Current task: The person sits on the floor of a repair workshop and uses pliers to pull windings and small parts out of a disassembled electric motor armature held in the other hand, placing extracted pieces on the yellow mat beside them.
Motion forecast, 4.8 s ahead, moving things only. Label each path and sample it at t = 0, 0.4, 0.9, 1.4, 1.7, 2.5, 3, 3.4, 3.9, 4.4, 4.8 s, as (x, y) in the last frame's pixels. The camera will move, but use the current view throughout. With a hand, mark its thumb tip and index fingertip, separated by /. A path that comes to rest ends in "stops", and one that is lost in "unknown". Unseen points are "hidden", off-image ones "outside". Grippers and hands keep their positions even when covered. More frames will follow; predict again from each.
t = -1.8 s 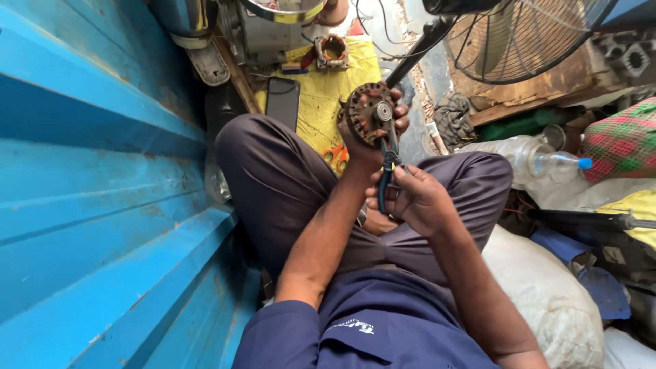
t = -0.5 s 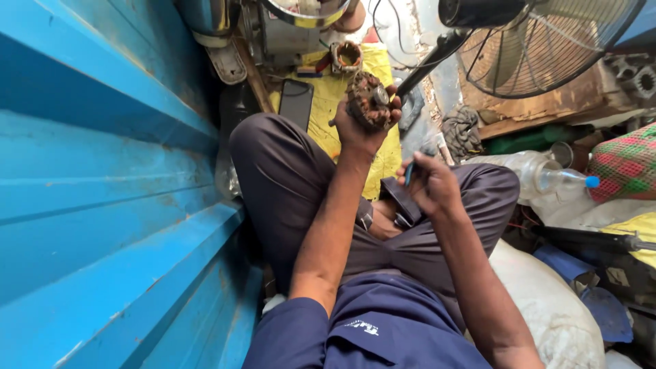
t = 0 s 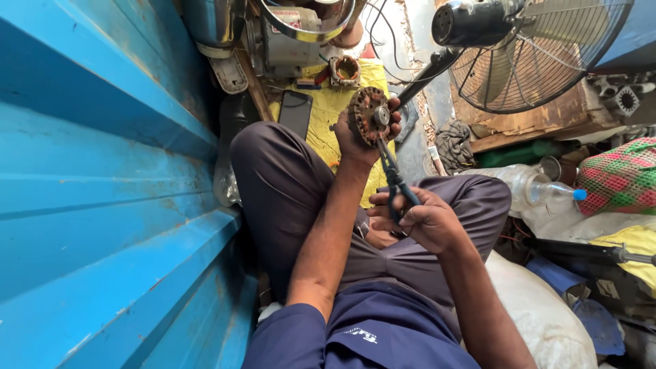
round motor armature with shaft: (370, 115) (375, 121) (388, 129) (398, 120) (390, 126) (362, 117) (348, 99) (363, 66) (380, 83) (368, 112) (382, 106)
blue-handled long-nose pliers: (393, 176) (396, 174) (400, 165) (415, 166) (400, 165) (413, 169) (383, 192) (391, 185) stops
curved copper winding piece: hidden hidden hidden hidden hidden hidden hidden hidden (385, 140) (398, 145) (411, 139)
left hand: (356, 102)/(379, 95) (354, 104)/(383, 95) (363, 109)/(400, 104) (368, 104)/(377, 94) (377, 107)/(372, 101) (346, 95)/(334, 94) (313, 95)/(345, 85) (332, 64)/(365, 58) (353, 75)/(363, 80) (374, 112)/(353, 99) (412, 134)/(415, 121)
right hand: (409, 222)/(392, 201) (398, 209)/(387, 193) (396, 184)/(393, 196) (407, 172)/(402, 185) (399, 180)/(401, 177) (409, 178)/(417, 181) (387, 208)/(391, 204) (381, 152)/(389, 147) (384, 146)/(389, 145) (397, 152)/(402, 151) (408, 143)/(413, 139)

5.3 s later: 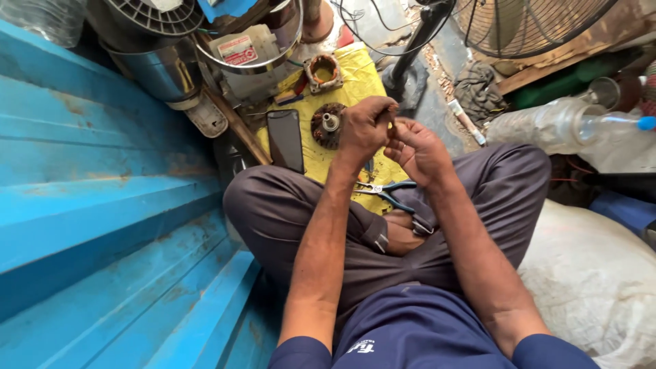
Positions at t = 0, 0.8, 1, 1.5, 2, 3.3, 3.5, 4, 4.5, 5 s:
curved copper winding piece: (392, 125) (401, 120) (401, 126) (365, 115) (367, 116) hidden hidden hidden hidden hidden
left hand: (389, 110)/(393, 102) (389, 111)/(390, 110) (387, 110)/(386, 107) (352, 97)/(349, 94) (356, 105)/(351, 103) (355, 104)/(353, 102) (358, 101)/(353, 99) (392, 122)/(389, 116) (370, 126)/(368, 126) (363, 124)/(365, 132)
right hand: (402, 124)/(393, 122) (414, 128)/(411, 113) (413, 132)/(411, 119) (432, 147)/(430, 140) (378, 146)/(379, 135) outside outside (398, 139)/(394, 136) (386, 146)/(385, 139) (392, 143)/(394, 134)

